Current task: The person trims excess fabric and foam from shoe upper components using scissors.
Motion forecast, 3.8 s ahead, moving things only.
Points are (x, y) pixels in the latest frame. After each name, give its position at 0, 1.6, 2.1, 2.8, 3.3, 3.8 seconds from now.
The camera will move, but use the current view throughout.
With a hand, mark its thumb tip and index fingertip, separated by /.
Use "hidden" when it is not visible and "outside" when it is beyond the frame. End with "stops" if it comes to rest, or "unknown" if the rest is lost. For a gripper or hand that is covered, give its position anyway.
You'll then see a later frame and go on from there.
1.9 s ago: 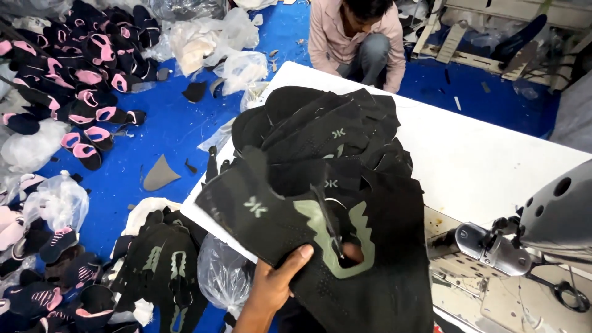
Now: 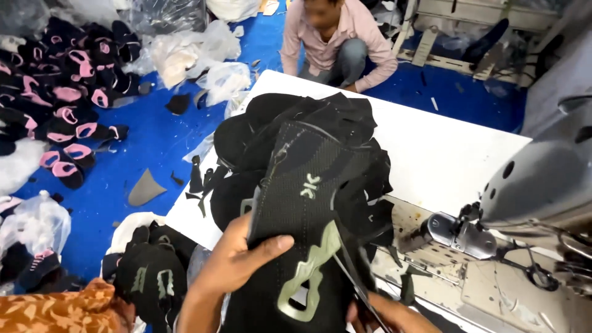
black shoe upper with green trim: (301, 245) outside (147, 273) stops
black shoe upper with green trim: (236, 196) (236, 196) (236, 196) (236, 196) (259, 236) (265, 184)
large metal scissors: (359, 289) (382, 266) (374, 261) (360, 253) (365, 252) (360, 250)
left hand: (290, 241)/(293, 222) outside (172, 282)/(162, 284) (194, 198)/(185, 188) (214, 221)/(205, 201) (292, 120)/(265, 60)
right hand: (375, 296)/(358, 309) (364, 258)/(374, 254) unknown

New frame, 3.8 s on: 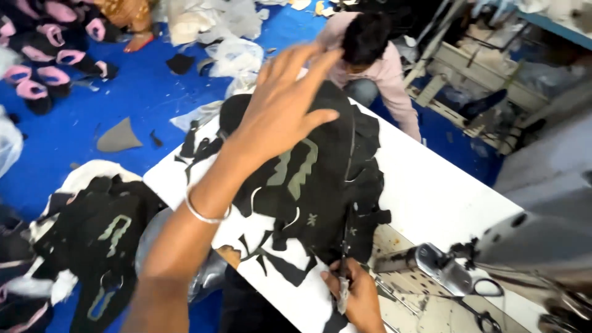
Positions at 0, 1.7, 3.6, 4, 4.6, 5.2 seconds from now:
black shoe upper with green trim: (296, 171) (308, 214) (288, 218) (291, 238) (302, 235) (317, 227)
large metal scissors: (344, 261) hidden hidden hidden (320, 303) (324, 292)
left hand: (328, 122)/(325, 62) (301, 264)/(303, 255) (286, 268)/(287, 255) (274, 292)/(281, 279) (274, 267)/(276, 257) (290, 250)/(286, 246)

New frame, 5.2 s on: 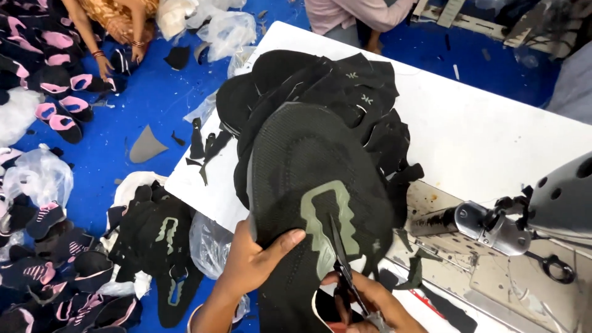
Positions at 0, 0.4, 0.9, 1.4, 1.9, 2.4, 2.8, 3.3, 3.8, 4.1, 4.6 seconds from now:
black shoe upper with green trim: (319, 213) (326, 220) (320, 214) (324, 217) (324, 221) (316, 220) (312, 220) (335, 223) (338, 224) (340, 224) (337, 230)
large metal scissors: (346, 273) (342, 280) (341, 280) (344, 275) (341, 278) (343, 276) (341, 280) (355, 286) (350, 275) (350, 276) (345, 272)
left hand: (299, 237)/(296, 232) (299, 236)/(298, 220) (298, 234)/(297, 220) (300, 239)/(300, 229) (304, 244)/(304, 230) (310, 245)/(304, 228) (302, 253)/(300, 242) (316, 265)/(315, 246) (309, 256)/(301, 262) (303, 247)/(303, 212) (311, 265)/(311, 258)
right hand: (346, 327)/(340, 276) (346, 308)/(330, 280) (335, 322)/(333, 302) (336, 315)/(332, 285) (343, 322)/(336, 289) (341, 311)/(338, 275) (333, 321)/(336, 305) (346, 317)/(349, 271) (348, 316)/(358, 277) (344, 318)/(338, 284) (350, 316)/(351, 264)

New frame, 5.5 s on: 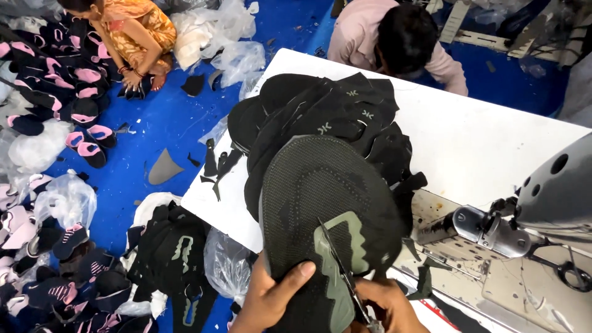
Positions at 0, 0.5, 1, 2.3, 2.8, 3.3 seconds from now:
black shoe upper with green trim: (331, 231) (336, 235) (342, 234) (328, 225) (320, 233) (332, 244)
large metal scissors: (348, 277) (353, 267) (356, 275) (333, 236) (342, 264) (351, 293)
left hand: (309, 265)/(309, 244) (324, 264)/(318, 244) (319, 258)/(315, 244) (318, 266)/(301, 249) (292, 252)/(293, 242) (289, 269)/(280, 244)
right hand: (349, 314)/(342, 300) (355, 313)/(353, 271) (359, 312)/(367, 278) (345, 285)/(337, 271) unknown

